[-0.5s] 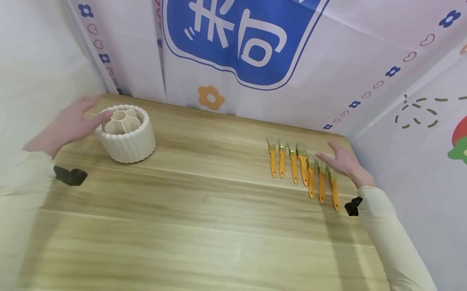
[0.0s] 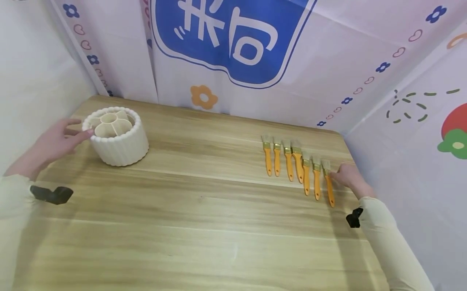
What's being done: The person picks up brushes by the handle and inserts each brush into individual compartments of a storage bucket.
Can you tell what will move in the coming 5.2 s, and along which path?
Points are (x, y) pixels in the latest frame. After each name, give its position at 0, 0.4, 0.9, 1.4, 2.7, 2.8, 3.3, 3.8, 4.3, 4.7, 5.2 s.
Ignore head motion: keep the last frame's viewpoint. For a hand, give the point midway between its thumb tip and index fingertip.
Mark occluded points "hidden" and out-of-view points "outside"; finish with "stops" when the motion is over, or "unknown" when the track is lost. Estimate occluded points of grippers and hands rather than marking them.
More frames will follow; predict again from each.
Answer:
white ribbed storage bucket: (117, 137) (117, 137) (105, 139) (122, 143) (217, 160) (217, 160) (216, 160) stops
orange-handled paintbrush: (329, 184) (329, 184) (329, 184) (329, 184) (329, 184) (329, 183) (332, 184) (330, 176) (324, 154) (316, 149) (297, 139)
left hand: (79, 127) (83, 136) (86, 121) (104, 126) (202, 140) stops
right hand: (325, 177) (323, 183) (323, 185) (322, 185) (322, 183) (322, 183) (324, 185) (324, 176) (314, 161) (305, 154) (285, 147)

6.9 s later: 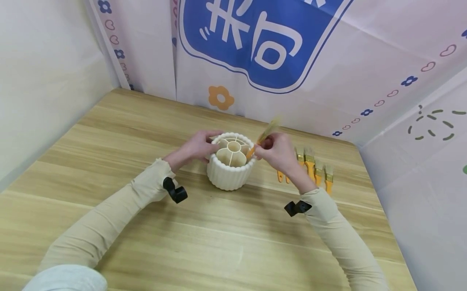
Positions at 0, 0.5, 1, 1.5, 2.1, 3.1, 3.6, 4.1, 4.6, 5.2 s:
orange-handled paintbrush: (260, 141) (253, 144) (250, 144) (249, 147) stops
right hand: (250, 146) (245, 151) (242, 154) (241, 157) (243, 154) (312, 178) (324, 185) (321, 187) stops

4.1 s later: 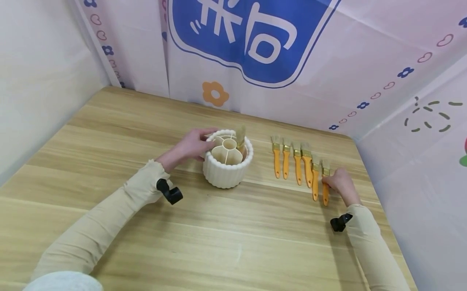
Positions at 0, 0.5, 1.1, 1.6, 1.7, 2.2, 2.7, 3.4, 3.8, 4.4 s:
orange-handled paintbrush: (325, 184) (325, 183) (326, 183) (327, 181) (327, 180) (315, 170) (304, 156) (304, 148) (316, 143) (309, 138)
right hand: (318, 183) (317, 184) (317, 183) (320, 181) (320, 180) (309, 172) (295, 161) (291, 154) (290, 152) (285, 148)

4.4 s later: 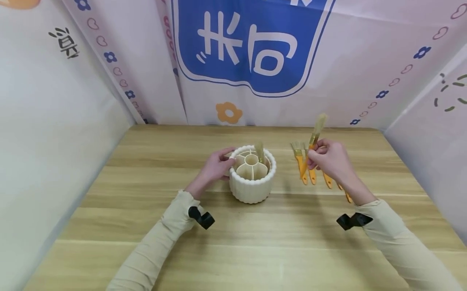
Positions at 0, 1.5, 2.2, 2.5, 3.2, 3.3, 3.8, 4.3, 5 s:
orange-handled paintbrush: (312, 146) (292, 140) (275, 149) (269, 156) (265, 164) (264, 165) (264, 165) (257, 170) (258, 172)
right hand: (303, 153) (280, 149) (264, 155) (260, 162) (257, 172) (257, 173) (257, 173) (257, 173) (286, 168)

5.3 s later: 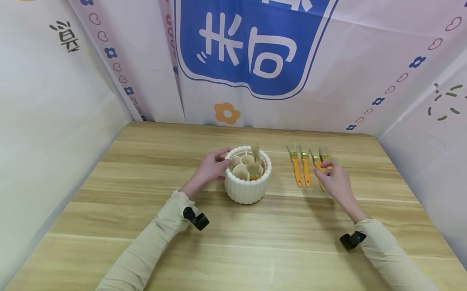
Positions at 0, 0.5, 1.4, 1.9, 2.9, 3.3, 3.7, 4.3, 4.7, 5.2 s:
orange-handled paintbrush: (340, 182) (340, 182) (339, 183) (339, 182) (342, 181) (341, 174) (329, 165) (326, 163) stops
right hand: (310, 167) (333, 174) (334, 187) (332, 187) (335, 184) (334, 178) (322, 171) (318, 168) stops

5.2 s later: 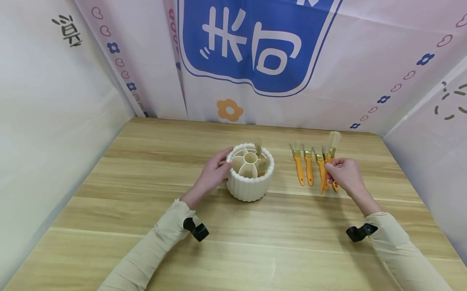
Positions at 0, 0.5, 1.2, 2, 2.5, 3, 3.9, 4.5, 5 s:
orange-handled paintbrush: (329, 162) (328, 162) (326, 161) (326, 161) (323, 158) (316, 155) (300, 147) (280, 155) (265, 164)
right hand: (321, 168) (320, 167) (319, 166) (319, 167) (314, 165) (304, 162) (285, 154) (267, 162) (258, 168)

